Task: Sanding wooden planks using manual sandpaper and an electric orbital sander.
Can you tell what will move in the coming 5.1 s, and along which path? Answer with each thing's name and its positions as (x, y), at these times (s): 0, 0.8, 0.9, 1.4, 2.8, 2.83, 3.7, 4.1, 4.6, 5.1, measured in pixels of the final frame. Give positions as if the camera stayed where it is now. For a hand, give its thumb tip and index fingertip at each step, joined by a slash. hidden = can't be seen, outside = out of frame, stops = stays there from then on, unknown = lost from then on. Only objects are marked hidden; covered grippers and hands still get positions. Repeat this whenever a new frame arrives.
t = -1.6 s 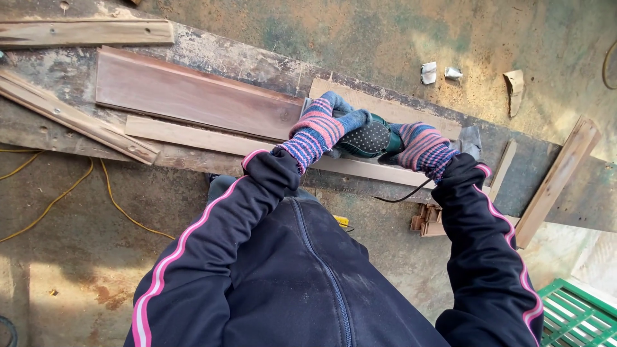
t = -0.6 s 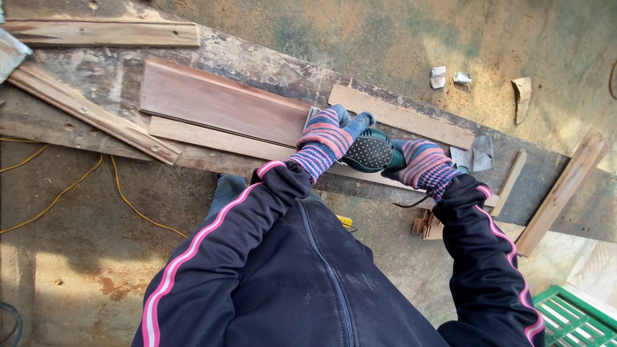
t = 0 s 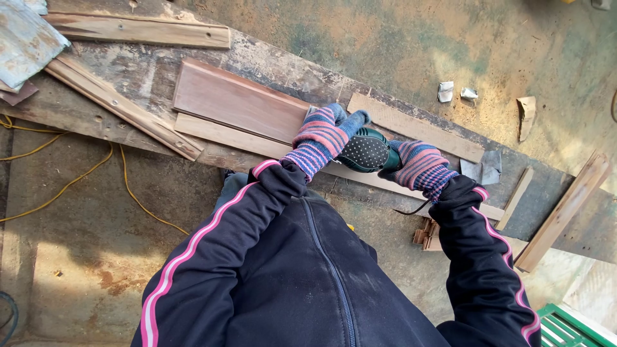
green electric orbital sander: (366, 151) (331, 132) (326, 129) (300, 119) (184, 91) (184, 94) (415, 163) (410, 165) (404, 167) (402, 166)
left hand: (365, 118)/(343, 126) (323, 91)/(307, 103) (318, 86)/(303, 99) (288, 72)/(277, 87) (154, 37)/(156, 44) (150, 34)/(152, 45) (419, 136)/(394, 134) (417, 137)/(388, 139) (409, 138)/(382, 138) (406, 135)/(379, 139)
right hand: (380, 177)/(380, 155) (347, 163)/(348, 142) (345, 160)/(347, 141) (325, 148)/(329, 129) (249, 131)/(248, 116) (250, 134)/(249, 118) (438, 192)/(435, 171) (428, 191)/(431, 172) (423, 195)/(424, 174) (420, 194)/(416, 169)

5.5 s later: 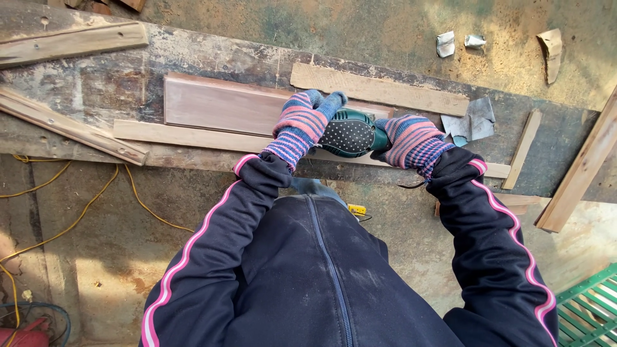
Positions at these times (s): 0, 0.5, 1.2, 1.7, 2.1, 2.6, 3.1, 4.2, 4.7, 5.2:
green electric orbital sander: (349, 134) (340, 132) (315, 125) (292, 121) (275, 122) (219, 114) (192, 125) (406, 147) (403, 149) (395, 146)
left hand: (343, 100)/(326, 111) (332, 94)/(316, 107) (303, 85)/(291, 100) (277, 79)/(267, 96) (257, 79)/(251, 97) (186, 70)/(186, 75) (161, 70)/(164, 79) (412, 116)/(381, 123) (407, 118)/(378, 123) (399, 113)/(371, 119)
right hand: (372, 161)/(376, 137) (364, 158)/(364, 133) (341, 151)/(341, 129) (322, 147)/(331, 129) (307, 147)/(316, 128) (264, 140)/(267, 125) (258, 158)/(255, 138) (424, 173)/(425, 147) (428, 168)/(429, 150) (417, 170)/(415, 144)

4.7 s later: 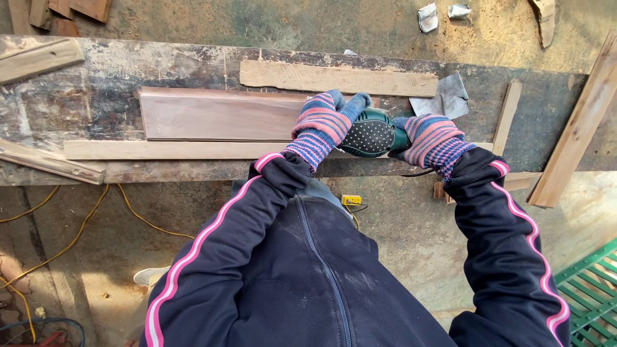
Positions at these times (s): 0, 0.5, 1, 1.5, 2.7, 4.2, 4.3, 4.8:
green electric orbital sander: (369, 134) (359, 132) (344, 128) (325, 124) (255, 105) (394, 129) stops
left hand: (367, 101)/(343, 110) (356, 97)/(333, 106) (337, 92)/(319, 102) (317, 87)/(300, 101) (231, 57)/(222, 78) (395, 101)/(367, 112) (394, 100)/(366, 111) (391, 98)/(364, 112)
right hand: (397, 152)/(398, 132) (385, 155)/(381, 128) (369, 153)/(366, 126) (353, 150)/(351, 125) (304, 126)/(302, 111) (419, 154)/(422, 133) (417, 153)/(421, 133) (414, 157)/(419, 136)

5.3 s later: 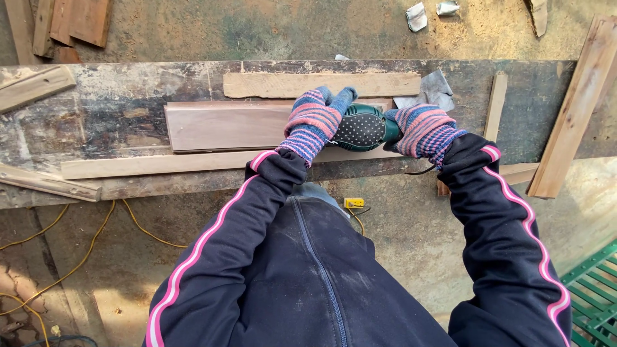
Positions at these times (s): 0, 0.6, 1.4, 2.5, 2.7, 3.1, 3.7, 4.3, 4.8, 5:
green electric orbital sander: (362, 129) (348, 133) (320, 132) (270, 121) (258, 121) (204, 115) (225, 137) (388, 133) (386, 137) (386, 139)
left hand: (354, 95)/(333, 109) (338, 100)/(320, 110) (306, 96)/(291, 108) (251, 81)/(240, 102) (237, 79)/(227, 97) (169, 81)/(171, 83) (199, 100)/(198, 94) (380, 101)/(357, 115) (386, 105)/(361, 123) (383, 106)/(359, 123)
right hand: (386, 152)/(386, 128) (375, 156)/(374, 131) (348, 154)/(345, 127) (301, 140)/(307, 120) (288, 140)/(296, 122) (257, 133)/(254, 121) (289, 160)/(279, 142) (426, 153)/(422, 132) (414, 157)/(405, 142) (414, 159)/(405, 143)

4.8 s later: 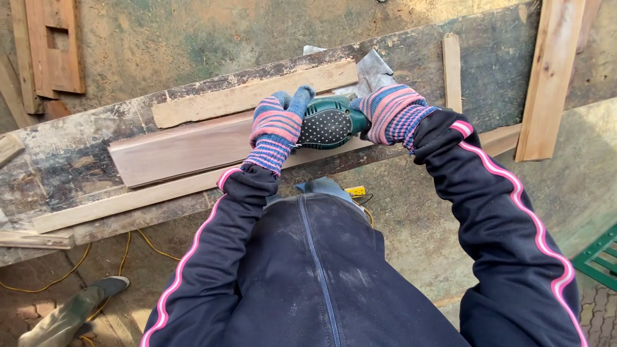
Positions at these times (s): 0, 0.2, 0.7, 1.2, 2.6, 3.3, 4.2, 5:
green electric orbital sander: (328, 124) (328, 125) (324, 130) (312, 135) (250, 145) (192, 149) (275, 141) (371, 125)
left hand: (310, 92)/(296, 115) (308, 94)/(295, 116) (305, 98)/(293, 120) (294, 105)/(283, 127) (222, 115)/(221, 133) (160, 119)/(161, 133) (255, 110)/(242, 125) (361, 95)/(340, 112)
right hand: (366, 138)/(355, 124) (366, 140)/(355, 125) (362, 141)/(354, 123) (353, 144)/(342, 128) (284, 154)/(287, 136) (236, 150)/(232, 138) (328, 154)/(317, 134) (400, 139)/(389, 121)

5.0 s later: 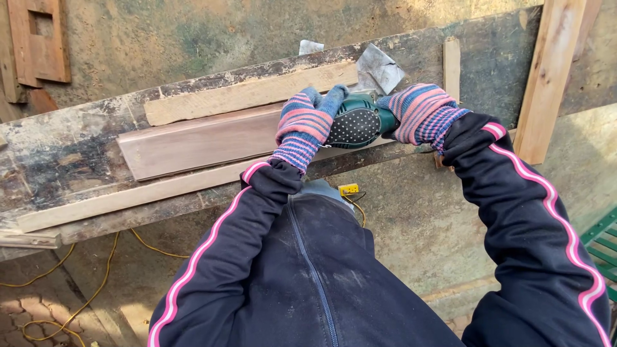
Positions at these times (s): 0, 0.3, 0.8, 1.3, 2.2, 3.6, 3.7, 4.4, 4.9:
green electric orbital sander: (356, 123) (356, 129) (354, 127) (349, 126) (327, 130) (249, 142) (241, 142) (151, 162) (161, 196)
left hand: (344, 93)/(324, 110) (343, 98)/(324, 113) (340, 97)/(321, 113) (335, 97)/(317, 115) (308, 99)/(294, 118) (219, 107)/(216, 127) (213, 106)/(209, 128) (112, 130)/(115, 137) (86, 182)/(109, 169)
right hand: (385, 138)/(375, 119) (385, 141)/(373, 122) (386, 140)/(376, 122) (379, 143)/(369, 123) (360, 143)/(348, 122) (286, 154)/(288, 134) (279, 156)/(280, 134) (205, 160)/(210, 156) (215, 217)/(208, 189)

